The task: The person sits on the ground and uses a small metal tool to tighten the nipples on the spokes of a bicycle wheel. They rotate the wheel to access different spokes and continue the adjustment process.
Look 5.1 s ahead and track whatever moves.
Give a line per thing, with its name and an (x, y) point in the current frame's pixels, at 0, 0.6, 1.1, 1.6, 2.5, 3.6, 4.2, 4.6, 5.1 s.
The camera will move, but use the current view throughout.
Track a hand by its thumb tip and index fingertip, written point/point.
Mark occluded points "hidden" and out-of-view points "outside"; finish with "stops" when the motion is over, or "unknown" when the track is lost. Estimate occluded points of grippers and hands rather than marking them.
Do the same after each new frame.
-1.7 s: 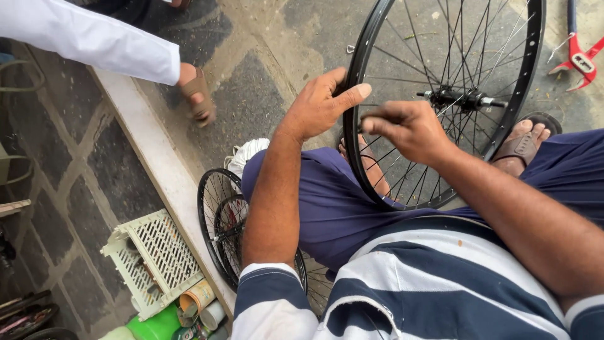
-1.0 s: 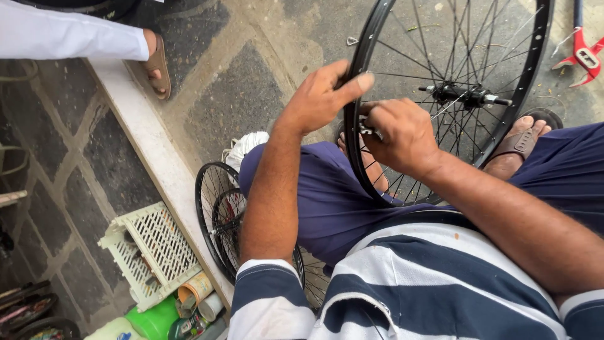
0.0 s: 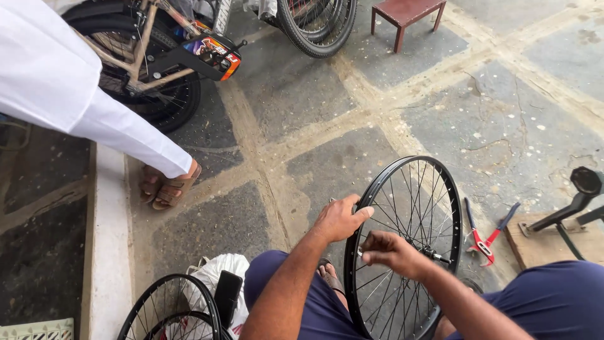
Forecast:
black spoked bicycle wheel: (408, 248) (417, 236) (415, 240) (426, 234) (431, 231) stops
small round metal spoke wrench: (361, 252) (372, 249) (364, 251) (368, 249) (366, 251) (369, 257) (366, 247) (369, 250) (370, 233)
left hand: (371, 212)/(360, 206) (376, 203)/(365, 198) (372, 205)/(360, 203) (380, 205)/(369, 204) (382, 199)/(372, 199) (382, 200)/(373, 190) (375, 205)/(368, 185) (374, 207)/(369, 193) (376, 199)/(356, 213)
right hand: (363, 255)/(364, 251) (366, 251)/(368, 239) (357, 258)/(357, 242) (366, 253)/(370, 243) (368, 257)/(372, 242) (373, 259)/(366, 250) (370, 255)/(363, 246) (373, 254)/(369, 248) (373, 235)/(370, 229)

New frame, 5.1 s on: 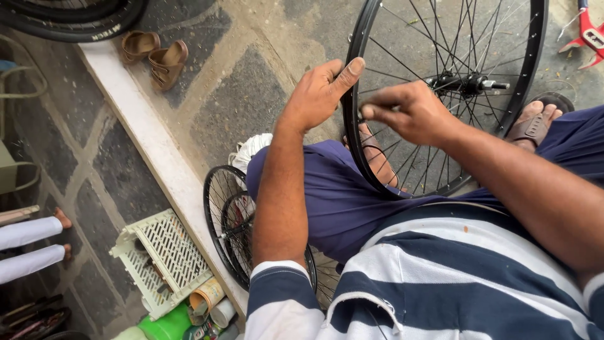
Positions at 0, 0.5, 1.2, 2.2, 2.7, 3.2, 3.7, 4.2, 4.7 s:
black spoked bicycle wheel: (453, 83) (446, 87) (444, 83) (445, 88) stops
small round metal spoke wrench: (362, 114) (361, 122) (360, 122) (368, 127) (364, 131) stops
left hand: (360, 64)/(343, 90) (360, 61)/(352, 65) (357, 60)/(352, 63) (363, 62)/(354, 72) (368, 62)/(348, 81) (364, 67)/(351, 71) (366, 69)/(355, 67) stops
right hand: (366, 116)/(363, 109) (364, 133)/(367, 118) (362, 138)/(359, 114) (361, 140)/(370, 117) (356, 135)/(363, 122) (361, 144)/(364, 125) (365, 146)/(365, 129) (359, 147)/(366, 127) (369, 149)/(362, 129)

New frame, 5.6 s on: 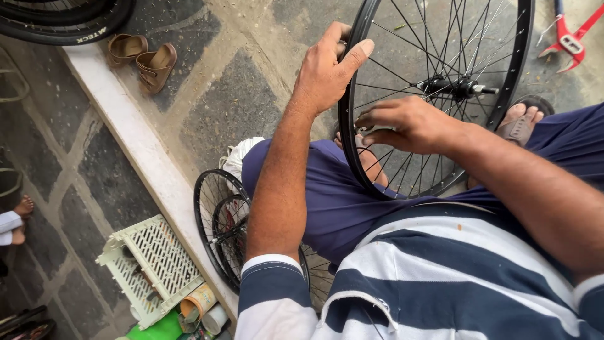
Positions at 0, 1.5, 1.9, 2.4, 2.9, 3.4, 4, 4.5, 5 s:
black spoked bicycle wheel: (445, 87) (450, 74) (451, 73) (450, 73) (450, 77) (452, 76) (446, 77) stops
small round metal spoke wrench: (361, 138) (365, 113) (364, 112) (364, 109) (365, 113) (366, 115) (365, 117) (366, 111) (362, 111)
left hand: (369, 43)/(354, 39) (367, 51)/(350, 65) (367, 51)/(349, 66) (364, 53)/(352, 66) (368, 56)/(352, 67) (369, 56)/(356, 65) (369, 58)/(354, 65) (370, 58)/(355, 65) (362, 36)/(353, 43)
right hand: (368, 138)/(361, 126) (364, 126)/(359, 101) (361, 127)/(357, 100) (373, 121)/(367, 105) (363, 125)/(365, 106) (358, 126)/(358, 107) (356, 126)/(358, 105) (365, 131)/(369, 115) (363, 121)/(357, 98)

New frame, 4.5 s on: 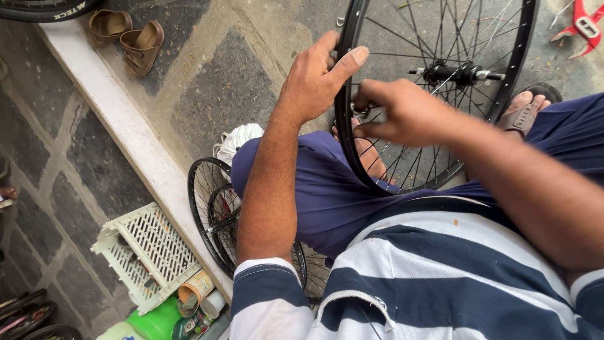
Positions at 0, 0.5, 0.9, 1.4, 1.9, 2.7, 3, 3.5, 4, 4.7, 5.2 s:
black spoked bicycle wheel: (444, 74) (444, 75) (440, 85) (446, 69) (435, 74) (434, 74) (437, 76) (435, 80) (429, 87) (440, 80) (449, 67)
small round metal spoke wrench: (360, 108) (356, 108) (355, 129) (365, 102) (354, 118) (351, 121) (357, 121) (352, 122) (354, 127) (353, 130) (374, 107)
left hand: (364, 53)/(348, 59) (356, 29)/(346, 35) (362, 22)/(352, 16) (351, 74)/(339, 57) (352, 51)/(341, 54) (352, 53)/(346, 50) (356, 57)/(346, 56) (355, 55)/(341, 60) (358, 22)/(344, 4) (361, 28)/(343, 2) (356, 84)/(342, 64)
right hand: (359, 129)/(363, 111) (356, 119)/(351, 95) (360, 131)/(356, 122) (366, 115)/(366, 99) (350, 135)/(343, 107) (358, 138)/(350, 114) (349, 132)/(350, 110) (354, 131)/(356, 118) (346, 140)/(348, 124) (357, 129)/(350, 119) (377, 124)/(376, 109)

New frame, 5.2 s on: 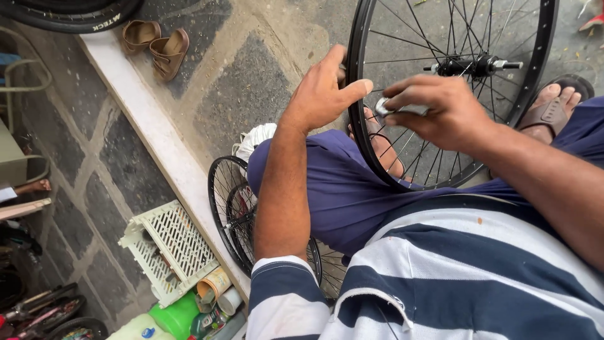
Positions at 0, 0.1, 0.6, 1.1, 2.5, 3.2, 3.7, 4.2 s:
black spoked bicycle wheel: (460, 66) (461, 64) (460, 67) (461, 69) (454, 73) (447, 76) (454, 70) (455, 67)
small round metal spoke wrench: (384, 107) (369, 116) (372, 120) (369, 122) (365, 129) (363, 122) (383, 107) (383, 99)
left hand: (366, 85)/(353, 66) (371, 74)/(355, 67) (368, 51)/(352, 52) (366, 54)/(352, 63) (365, 59)/(354, 62) (363, 22)/(349, 17) (364, 47)/(348, 38) (361, 60)/(351, 60)
right hand: (388, 124)/(386, 109) (376, 124)/(373, 111) (367, 135)/(361, 107) (371, 137)/(367, 112) (372, 143)/(360, 124) (365, 141)/(366, 126) (385, 130)/(389, 115) (385, 115)/(385, 100)

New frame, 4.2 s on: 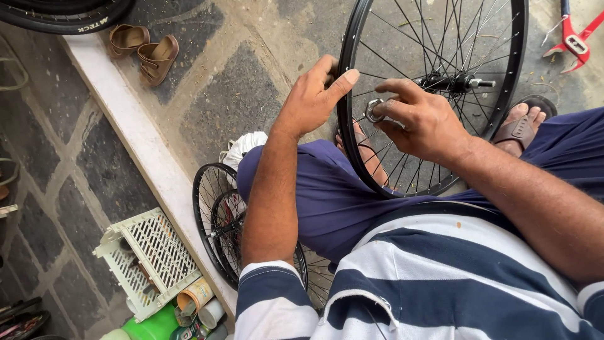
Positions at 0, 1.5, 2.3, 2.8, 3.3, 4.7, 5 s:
black spoked bicycle wheel: (442, 83) (442, 84) (445, 85) (446, 85) (446, 89) (450, 86) (454, 86)
small round metal spoke wrench: (375, 110) (374, 115) (362, 134) (361, 126) (368, 131) (361, 138) (363, 135)
left hand: (355, 72)/(345, 73) (360, 78)/(346, 76) (362, 76)/(347, 83) (364, 69)/(355, 67) (368, 61)/(348, 62) (368, 59)/(354, 57) (370, 58)/(358, 59)
right hand: (376, 126)/(377, 112) (374, 129)/(373, 119) (366, 138)/(365, 126) (362, 138)/(360, 114) (361, 142)/(364, 120) (365, 139)/(364, 123) (369, 146)/(358, 125)

